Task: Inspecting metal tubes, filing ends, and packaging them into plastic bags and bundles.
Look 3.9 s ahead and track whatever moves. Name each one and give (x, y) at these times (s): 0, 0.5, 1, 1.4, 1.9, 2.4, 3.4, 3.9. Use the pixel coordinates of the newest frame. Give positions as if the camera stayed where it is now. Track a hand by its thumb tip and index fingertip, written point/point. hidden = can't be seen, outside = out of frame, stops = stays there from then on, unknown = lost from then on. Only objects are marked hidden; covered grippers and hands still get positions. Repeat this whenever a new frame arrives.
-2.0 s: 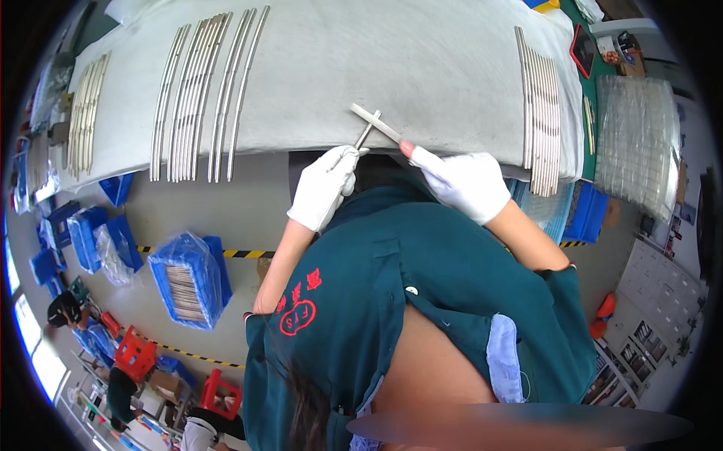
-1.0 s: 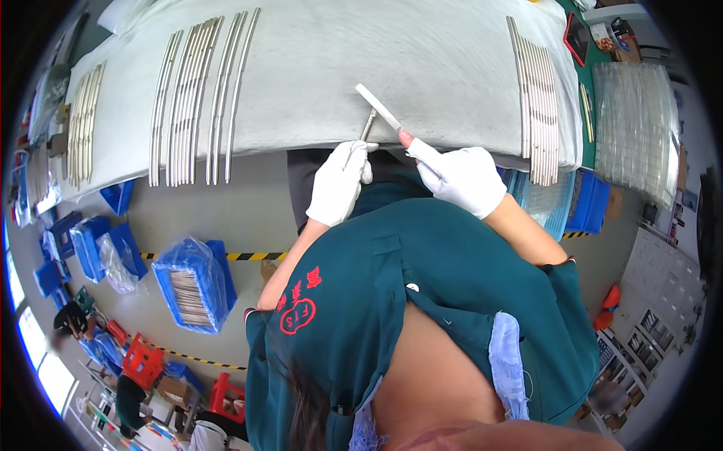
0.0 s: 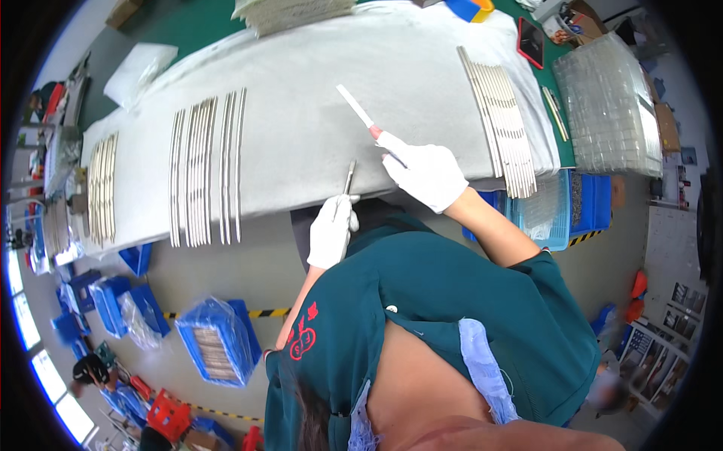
flat metal file with red handle: (366, 120) (362, 115) (360, 117) (360, 116) (361, 111) (363, 88) (415, 94) (415, 94)
single metal tube: (342, 209) (279, 194) (257, 184) (258, 183) (279, 178) (283, 149) (309, 149) (298, 123)
left hand: (345, 201)/(355, 200) (265, 159)/(288, 155) (239, 149)/(250, 130) (244, 147)/(252, 130) (269, 134)/(275, 122) (283, 123)/(288, 97) (305, 103)/(288, 76) (299, 123)/(284, 84)
right hand: (390, 160)/(378, 131) (384, 153)/(376, 128) (378, 153)/(369, 128) (377, 152)/(368, 127) (382, 146)/(374, 125) (384, 117)/(374, 98) (316, 196)/(323, 201) (312, 180)/(317, 175)

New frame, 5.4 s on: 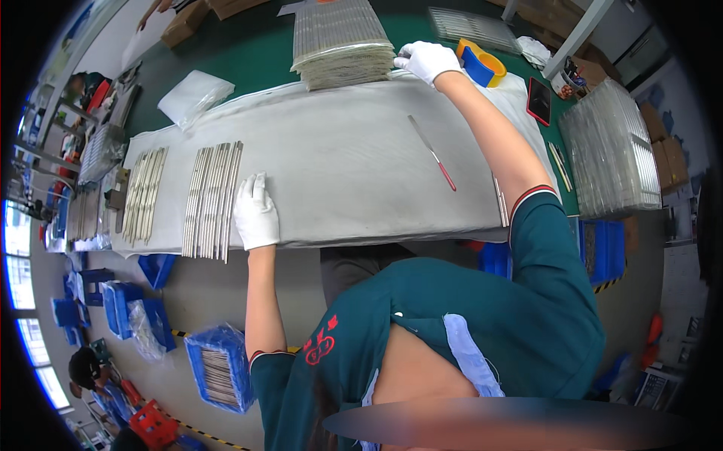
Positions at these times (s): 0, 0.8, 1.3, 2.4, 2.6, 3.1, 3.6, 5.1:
small stack of bagged tube packs: (339, 28) (339, 28) (339, 28) (339, 28) (339, 28) (330, 32) (337, 31) (328, 57)
left hand: (258, 192)/(257, 174) (255, 191)/(250, 178) (255, 189)/(249, 177) (252, 190)/(245, 179) (254, 192)/(246, 181) (278, 77)/(277, 75) (308, 54)/(299, 65) (304, 81)/(309, 76)
right hand: (397, 60)/(403, 56) (390, 65)/(400, 60) (388, 74)/(400, 70) (382, 63)/(391, 50) (370, 56)/(378, 38) (374, 44)/(382, 53) (371, 43)/(377, 49) (359, 60)/(351, 64)

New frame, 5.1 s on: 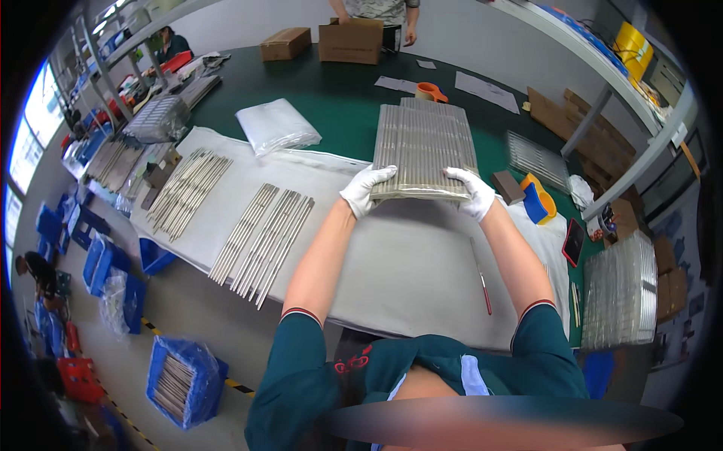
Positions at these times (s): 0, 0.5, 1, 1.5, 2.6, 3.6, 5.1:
small stack of bagged tube packs: (420, 152) (418, 148) (347, 151) (337, 148) stops
bunch of metal tubes: hidden hidden hidden hidden (534, 312) (537, 321) (441, 265)
left hand: (393, 167)/(397, 163) (391, 163)/(397, 158) (316, 156)/(327, 153) (262, 164)/(278, 148) (354, 259)/(341, 224) (355, 280)/(350, 255) (452, 267)/(457, 264)
right hand: (448, 169)/(437, 167) (446, 165)/(443, 165) (372, 149)/(365, 152) (347, 157)/(341, 159) (518, 344)/(533, 324) (533, 357)/(522, 363) (464, 259)/(457, 215)

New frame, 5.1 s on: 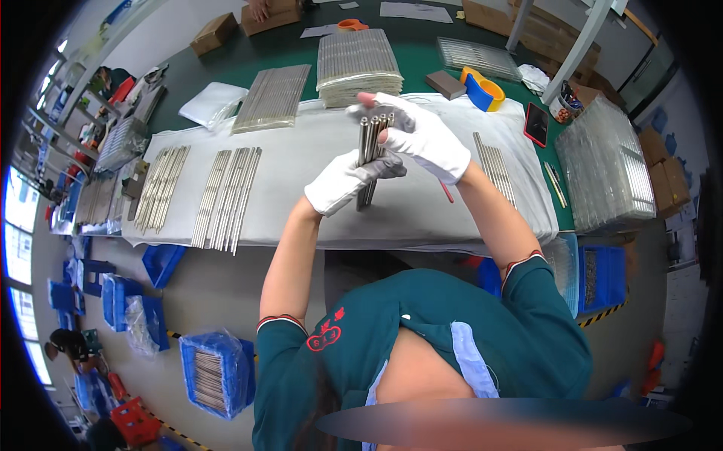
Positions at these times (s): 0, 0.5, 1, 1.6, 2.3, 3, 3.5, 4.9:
bunch of metal tubes: (369, 160) (356, 234) (366, 278) (368, 288) (370, 264) (382, 286) (311, 212) (350, 194)
left hand: (385, 161)/(393, 159) (365, 260)/(370, 222) (354, 284)/(358, 273) (343, 270)/(367, 274) (363, 276)/(362, 271) (386, 296)/(383, 289) (294, 192)/(309, 200) (361, 178)/(356, 162)
right hand: (379, 142)/(367, 110) (337, 255)/(336, 245) (360, 284)/(353, 278) (373, 298)/(359, 292) (368, 274)/(349, 253) (390, 288)/(372, 285) (376, 228)/(361, 209) (403, 95)/(410, 91)

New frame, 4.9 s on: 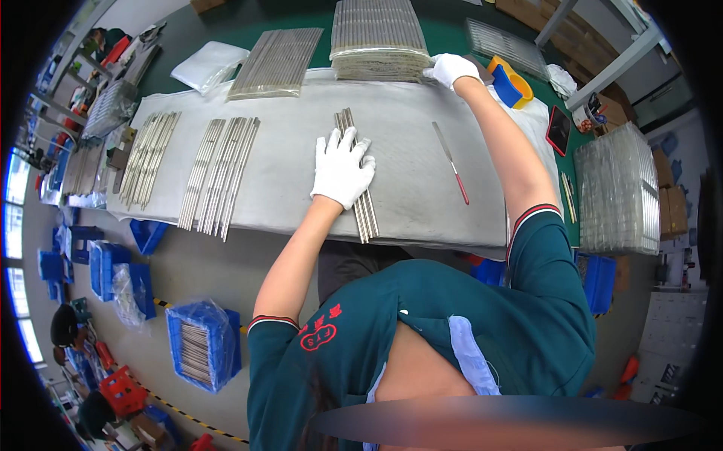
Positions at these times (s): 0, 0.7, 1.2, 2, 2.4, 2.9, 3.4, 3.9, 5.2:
stack of empty plastic bags: (210, 67) (210, 67) (210, 67) (196, 79) (197, 79) (197, 78) (196, 79) stops
left hand: (369, 159)/(365, 140) (369, 154)/(361, 135) (303, 109)/(293, 97) (176, 109)/(179, 104) (210, 94)/(199, 93) (198, 90)/(186, 91) (186, 109)/(178, 108) (193, 85)/(195, 79) (201, 75)/(203, 77)
right hand: (424, 73)/(431, 69) (415, 106)/(429, 106) (362, 226)/(347, 197) (367, 188)/(346, 175) (367, 185)/(347, 174) (367, 186)/(346, 175) (366, 183)/(347, 173) (341, 156)/(329, 148) (219, 76)/(213, 73)

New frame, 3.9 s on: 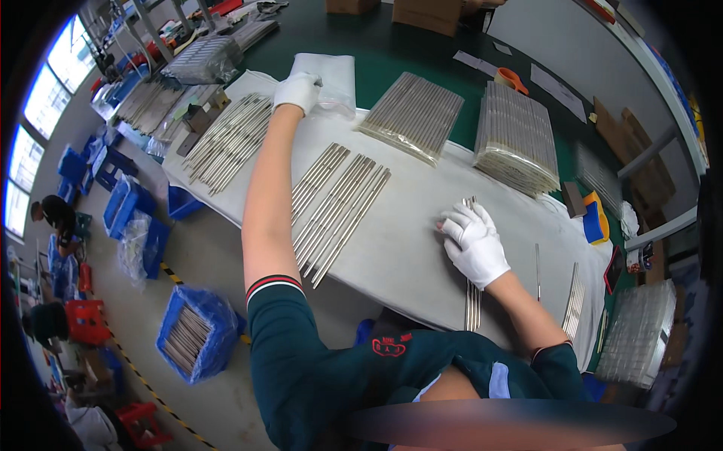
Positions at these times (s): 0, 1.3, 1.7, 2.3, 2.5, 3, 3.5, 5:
clear plastic bag: hidden (330, 79) (333, 79) (336, 80) (334, 80) (333, 77) (435, 105) (497, 266)
left hand: (317, 87)/(319, 81) (333, 83)/(331, 85) (337, 81)/(333, 81) (339, 84)/(335, 84) (337, 87)/(333, 86) (357, 130)/(352, 99) (367, 119)/(353, 100) (494, 335)/(498, 310)
right hand: (453, 244)/(444, 231) (353, 95)/(346, 88) (356, 96)/(351, 86) (367, 93)/(366, 93) (367, 92)/(366, 93) (362, 69)/(366, 70) (533, 91)/(520, 86) (488, 309)/(488, 303)

